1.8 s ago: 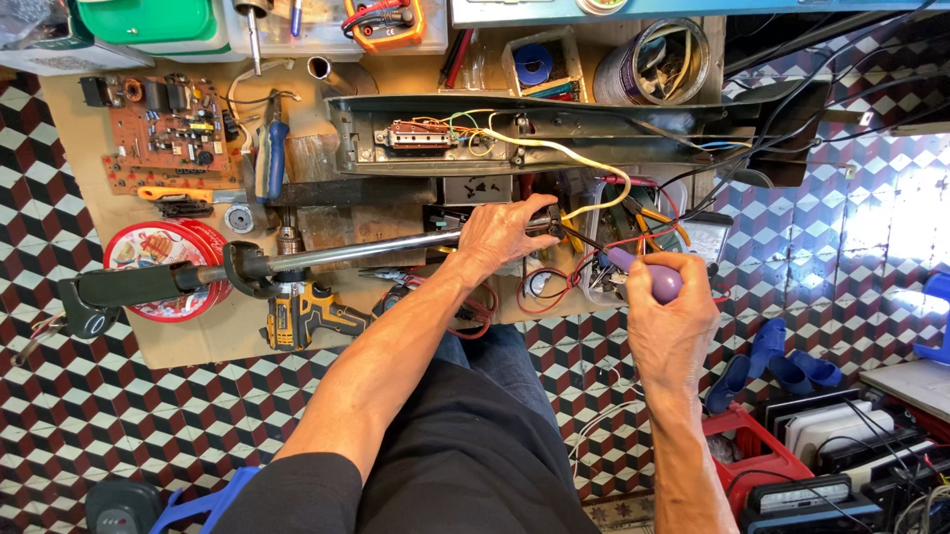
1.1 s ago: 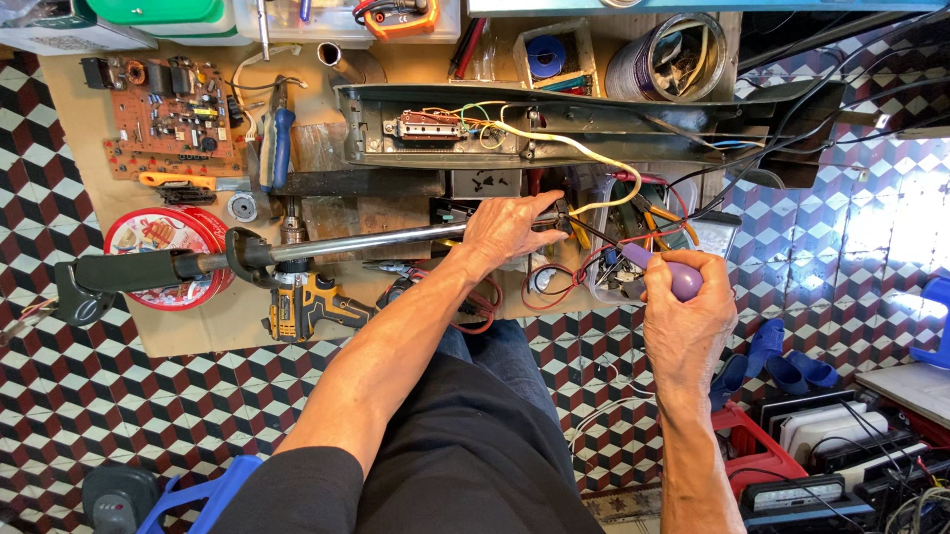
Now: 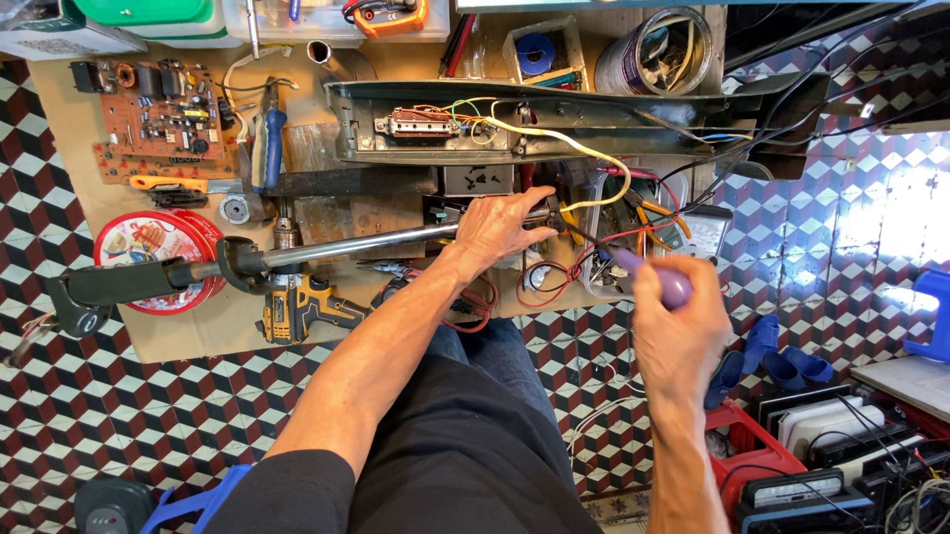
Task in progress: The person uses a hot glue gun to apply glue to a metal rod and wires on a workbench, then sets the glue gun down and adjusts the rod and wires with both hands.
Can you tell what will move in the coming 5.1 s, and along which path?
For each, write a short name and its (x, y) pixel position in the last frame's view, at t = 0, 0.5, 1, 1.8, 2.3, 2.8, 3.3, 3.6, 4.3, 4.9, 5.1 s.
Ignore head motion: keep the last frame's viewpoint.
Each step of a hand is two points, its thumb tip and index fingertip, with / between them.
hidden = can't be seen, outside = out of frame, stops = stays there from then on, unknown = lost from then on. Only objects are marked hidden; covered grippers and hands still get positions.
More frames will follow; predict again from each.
purple-handled screwdriver: (628, 263) (563, 312) (530, 271) hidden hidden hidden (547, 274) stops
blue hot glue gun: hidden hidden outside outside outside outside outside (800, 259) (674, 232) (660, 221) (651, 224)
chrome metal rod with dark fan mount: (327, 249) (328, 256) (340, 247) (444, 227) (508, 234) (457, 234) (382, 234) (369, 240) (355, 237) stops
left hand: (551, 236)/(549, 189) (529, 231)/(540, 184) (539, 221)/(541, 202) (533, 220)/(524, 201) (515, 226)/(505, 204) unknown
right hand: (647, 273)/(659, 269) (589, 324)/(585, 313) (535, 291)/(545, 258) outside outside outside (917, 300)/(916, 277) (751, 293)/(737, 293) (640, 253)/(633, 260) (627, 242)/(625, 248) (620, 244)/(625, 248)

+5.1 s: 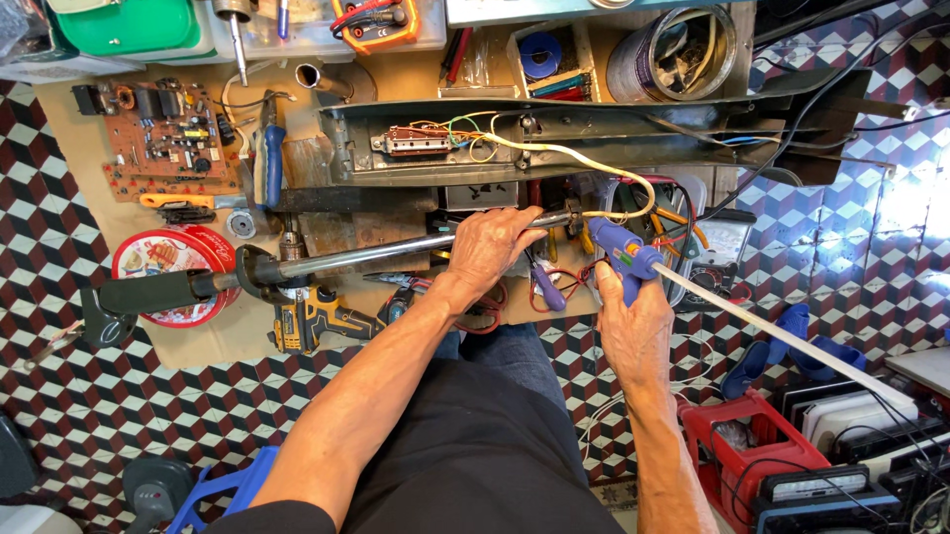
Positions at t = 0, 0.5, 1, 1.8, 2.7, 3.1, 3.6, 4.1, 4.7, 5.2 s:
blue hot glue gun: (628, 255) (612, 248) (592, 253) (572, 244) (576, 247) (578, 244) (574, 243) (576, 241) (578, 247) (605, 250)
chrome metal rod with dark fan mount: (338, 258) (333, 259) (332, 260) (353, 258) stops
right hand: (604, 267)/(612, 266) (594, 264)/(612, 255) (575, 271)/(604, 247) (545, 278)/(588, 235) (546, 282)/(591, 241) (547, 281)/(592, 242) (542, 278)/(587, 238) (543, 277)/(588, 234) (553, 289)/(587, 234) (563, 262)/(593, 241)

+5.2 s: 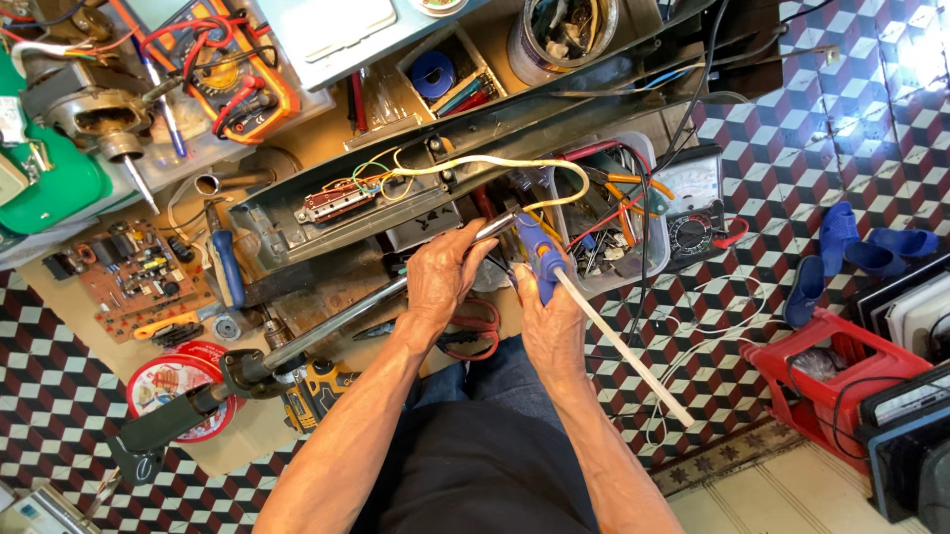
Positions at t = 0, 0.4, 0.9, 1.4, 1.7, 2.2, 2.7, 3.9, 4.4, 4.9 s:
blue hot glue gun: (540, 254) (510, 260) (504, 257) (510, 256) (548, 256) (561, 253) stops
chrome metal rod with dark fan mount: (321, 332) (319, 334) (321, 332) (323, 331) (316, 335) (303, 338) (306, 338) (304, 340) (302, 338) (290, 345)
right hand: (518, 271)/(543, 239) (510, 293)/(532, 240) (503, 295)/(530, 240) (510, 291)/(534, 237) (526, 272)/(540, 251) (536, 275)/(542, 273) (539, 269)/(548, 262) (540, 269)/(551, 259) (534, 270)/(542, 265) (540, 270)/(552, 269)

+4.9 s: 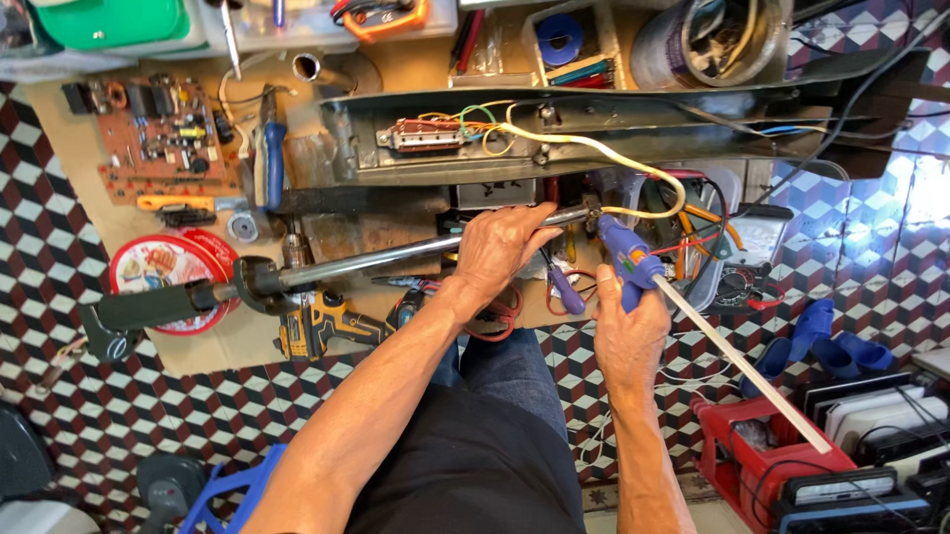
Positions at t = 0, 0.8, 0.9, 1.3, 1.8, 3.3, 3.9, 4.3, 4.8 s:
purple-handled screwdriver: (561, 282) (561, 282) (561, 282) (561, 282) (561, 282) (561, 282) (561, 282) (561, 282) (582, 265)
blue hot glue gun: (629, 257) (650, 255) (642, 255) (640, 260) (635, 260) (920, 218) (589, 175) (427, 234) (447, 248)
left hand: (557, 231)/(550, 207) (554, 229)/(547, 204) (553, 228)/(547, 205) (554, 229)/(548, 203) (553, 227)/(545, 202) (599, 293)/(596, 251) (617, 276)/(620, 242) (469, 290)/(467, 274) (470, 294)/(454, 279)
right hand: (605, 270)/(611, 272) (622, 268)/(611, 268) (618, 268)/(608, 270) (613, 269)/(603, 271) (610, 271)/(601, 273) (866, 252)/(880, 240) (637, 247)/(645, 201) (616, 288)/(620, 273) (574, 276)/(597, 258)

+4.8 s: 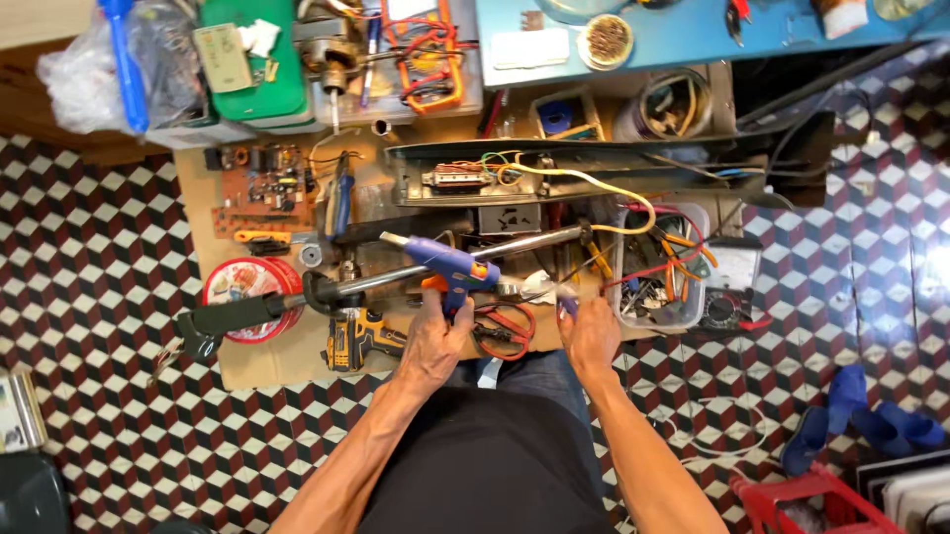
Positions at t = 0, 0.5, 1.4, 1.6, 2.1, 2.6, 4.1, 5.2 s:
purple-handled screwdriver: (567, 301) (686, 384) (623, 264) (621, 261) (608, 253) (602, 237) (588, 247) (632, 272)
blue hot glue gun: (451, 268) (505, 267) (510, 265) stops
left hand: (469, 304)/(457, 295) (488, 282)/(494, 266) (473, 273)/(489, 260) stops
right hand: (562, 314)/(580, 298) (679, 395)/(688, 384) (628, 276)/(635, 262) (624, 274)/(634, 260) (613, 270)/(618, 252) (610, 263)/(608, 242) (597, 263)/(612, 257) (640, 279)/(654, 283)

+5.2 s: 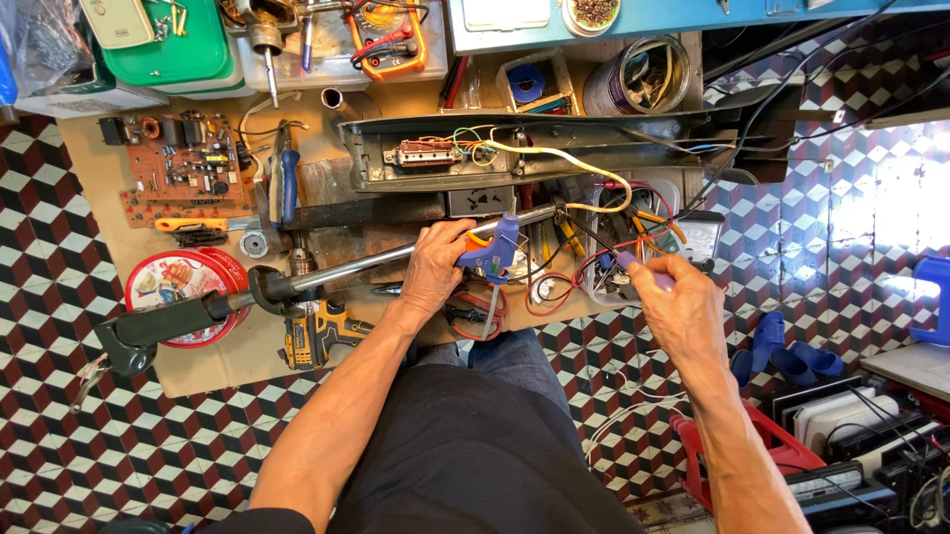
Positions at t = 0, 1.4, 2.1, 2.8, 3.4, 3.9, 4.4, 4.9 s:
purple-handled screwdriver: (628, 263) (615, 336) (644, 339) hidden hidden hidden hidden hidden
blue hot glue gun: (496, 251) (495, 253) (509, 258) (639, 289) (607, 252) (595, 243) stops
left hand: (456, 259)/(470, 242) (508, 298)/(489, 304) (521, 314)/(521, 318) (629, 340)/(617, 362) (493, 294)/(488, 295) (428, 268)/(405, 244) stops
right hand: (633, 268)/(644, 269) (606, 351)/(616, 341) (643, 355)/(654, 342) (635, 353)/(619, 305) (587, 265)/(587, 271) (576, 253)/(581, 264) stops

